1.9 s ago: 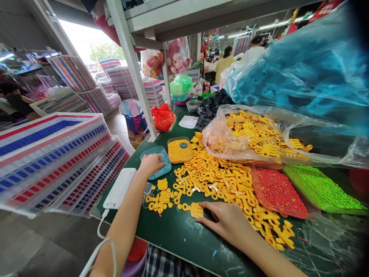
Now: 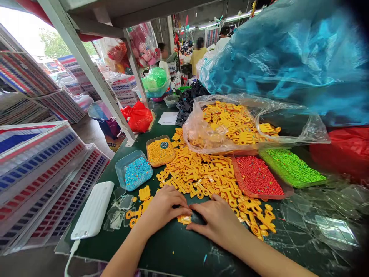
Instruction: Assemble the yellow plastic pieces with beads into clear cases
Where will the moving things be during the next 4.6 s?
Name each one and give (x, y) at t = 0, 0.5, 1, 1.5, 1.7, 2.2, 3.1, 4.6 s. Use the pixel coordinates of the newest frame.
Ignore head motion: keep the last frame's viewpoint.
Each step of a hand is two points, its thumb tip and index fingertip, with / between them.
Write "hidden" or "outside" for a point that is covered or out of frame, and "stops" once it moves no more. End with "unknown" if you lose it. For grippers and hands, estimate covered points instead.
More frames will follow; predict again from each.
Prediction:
left hand: (193, 212)/(188, 213) (187, 203)/(183, 205) (194, 210)/(190, 212) (190, 203)/(191, 206) (189, 206)/(190, 206) (185, 211)/(183, 211) (162, 155)/(159, 157) (187, 210)/(191, 205)
right hand: (186, 227)/(191, 215) (186, 225)/(190, 211) (185, 223)/(192, 213) (185, 224)/(197, 216) (186, 225)/(196, 215) (186, 227)/(193, 214) (186, 227)/(193, 211) (189, 222)/(197, 220)

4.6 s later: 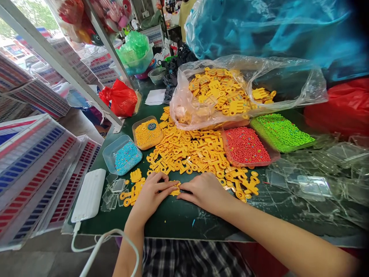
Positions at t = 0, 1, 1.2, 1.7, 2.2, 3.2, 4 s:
left hand: (175, 186)/(180, 182) (172, 183)/(177, 178) (175, 186)/(180, 180) (171, 182)/(175, 178) (175, 182)/(177, 181) (172, 184)/(173, 185) (174, 184)/(171, 190)

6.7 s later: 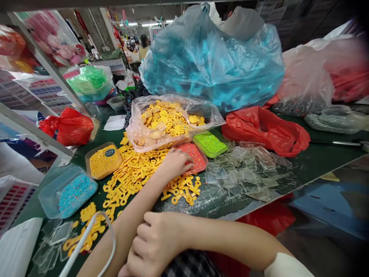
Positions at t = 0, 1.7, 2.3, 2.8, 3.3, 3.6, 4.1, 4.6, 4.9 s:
left hand: (191, 165)/(189, 164) (134, 216)/(138, 215) (133, 215)/(139, 211) (126, 212)/(133, 208) (130, 214)/(135, 209) (130, 215)/(136, 211) (130, 215)/(137, 213) (133, 221)/(134, 217) (135, 221)/(135, 224)

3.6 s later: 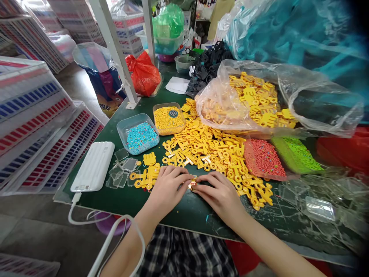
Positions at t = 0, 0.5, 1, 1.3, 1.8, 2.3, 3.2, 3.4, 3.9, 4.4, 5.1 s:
left hand: (190, 180)/(194, 179) (190, 180)/(194, 181) (194, 187)/(193, 184) (194, 188)/(191, 190) (199, 174)/(196, 175) (350, 141)/(334, 142) (276, 156)/(266, 155) (260, 151)/(251, 153) (193, 182)/(194, 183) (196, 189)/(196, 172) (213, 195)/(216, 172)
right hand: (195, 190)/(192, 188) (195, 189)/(191, 185) (204, 188)/(199, 187) (206, 200)/(202, 198) (220, 200)/(217, 200) (339, 131)/(321, 140) (291, 182)/(294, 180) (278, 180)/(288, 177) (277, 178)/(284, 175) (287, 192)/(301, 186) (248, 189)/(241, 193)

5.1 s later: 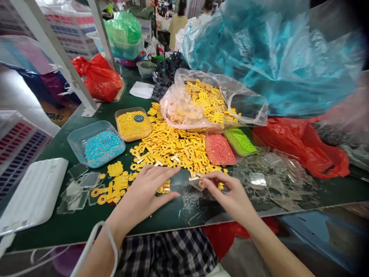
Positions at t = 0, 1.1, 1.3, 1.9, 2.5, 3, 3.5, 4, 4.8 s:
yellow slotted plastic piece with ring: (164, 187) (163, 180) (161, 180) (162, 181) (162, 183) (162, 185) (162, 185) (163, 186) (171, 187)
clear plastic case: (197, 183) (167, 182) (165, 185) (167, 185) (164, 184) (164, 185) (164, 185) (164, 186) (173, 187)
left hand: (177, 191)/(179, 169) (165, 175)/(167, 169) (153, 158)/(151, 161) (163, 175)/(170, 174) (161, 190)/(164, 180) (160, 193)/(166, 178) (158, 192)/(164, 179) (161, 191)/(161, 184) (167, 195)/(169, 177)
right hand: (204, 178)/(202, 183) (167, 183)/(176, 191) (168, 179)/(176, 194) (169, 176)/(173, 192) (167, 182)/(167, 177) (168, 190)/(169, 180) (167, 191)/(169, 180) (169, 190)/(169, 182) (171, 180)/(177, 188)

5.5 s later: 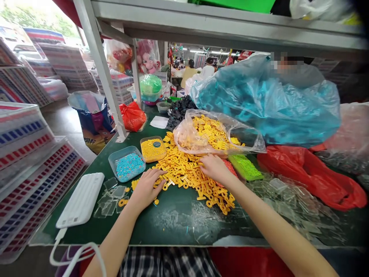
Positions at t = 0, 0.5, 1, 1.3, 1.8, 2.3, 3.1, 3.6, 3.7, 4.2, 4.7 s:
left hand: (165, 180)/(167, 175) (165, 182)/(167, 178) (166, 182)/(168, 178) (176, 191)/(178, 177) (178, 188)/(179, 182) (178, 196)/(181, 188) (173, 183)/(174, 181) (179, 196)/(180, 195) (177, 193)/(176, 193) (175, 187)/(172, 191) (171, 184)/(171, 184)
right hand: (201, 166)/(200, 167) (202, 165)/(202, 161) (195, 167)/(196, 165) (181, 185)/(182, 187) (192, 179)/(194, 182) (189, 176)/(190, 179) (189, 178)/(188, 180) (183, 183)/(182, 186) (183, 182)/(182, 185) (176, 197)/(177, 196) (178, 191)/(177, 180)

